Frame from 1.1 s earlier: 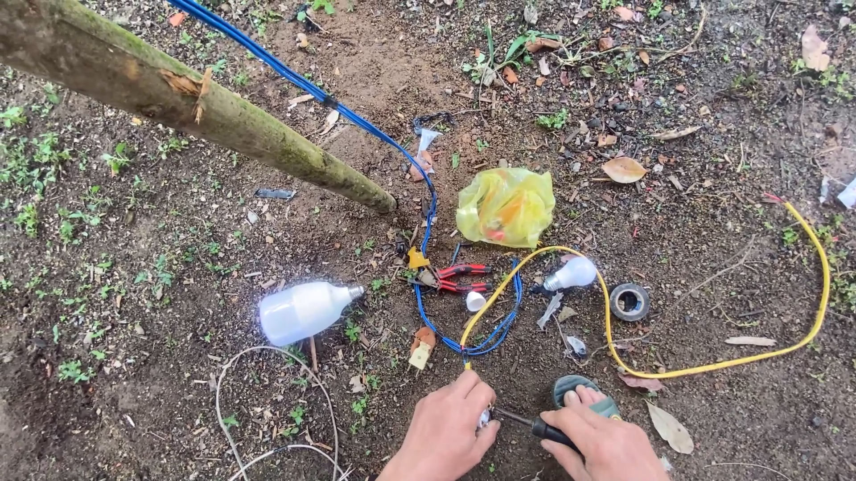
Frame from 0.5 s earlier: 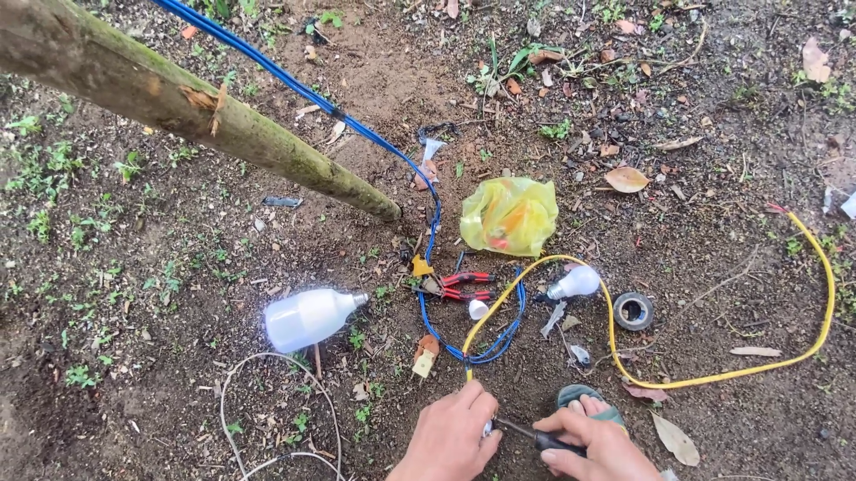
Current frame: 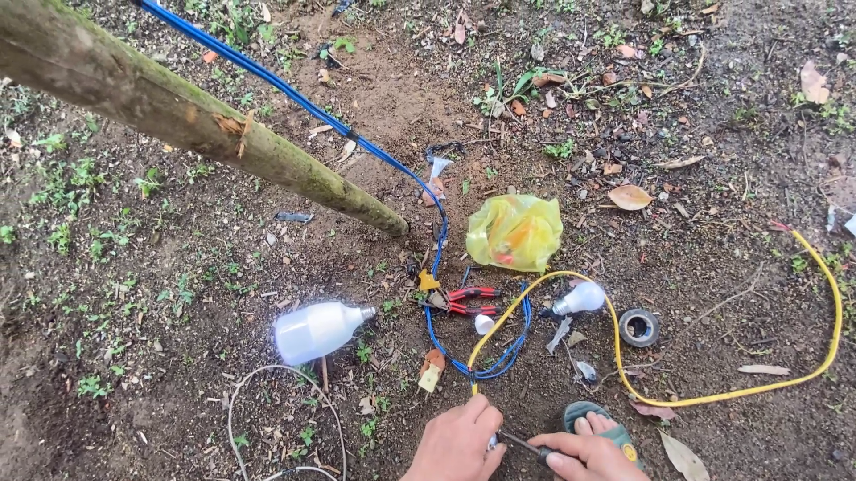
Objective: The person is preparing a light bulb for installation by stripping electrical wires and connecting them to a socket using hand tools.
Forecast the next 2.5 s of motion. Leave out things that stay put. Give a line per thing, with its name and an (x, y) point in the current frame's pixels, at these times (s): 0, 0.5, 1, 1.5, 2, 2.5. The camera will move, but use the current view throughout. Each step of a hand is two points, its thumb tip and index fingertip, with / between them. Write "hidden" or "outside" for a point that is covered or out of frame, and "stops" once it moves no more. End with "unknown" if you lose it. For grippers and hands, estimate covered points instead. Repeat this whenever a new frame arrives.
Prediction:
black-handled screwdriver: (540, 453) (541, 451) (541, 446) (532, 435) (540, 445) (560, 408)
small white bulb socket: (491, 441) (491, 438) (494, 433) (492, 426) (492, 430) (443, 399)
left hand: (502, 450)/(491, 429) (503, 449)/(491, 425) (504, 444)/(494, 419) (502, 437)/(490, 414) (501, 439)/(490, 418) (461, 413)/(457, 389)
right hand: (553, 453)/(532, 439) (550, 463)/(540, 434) (548, 454)/(533, 428) (546, 446)/(529, 420) (543, 446)/(518, 434) (560, 414)/(551, 398)

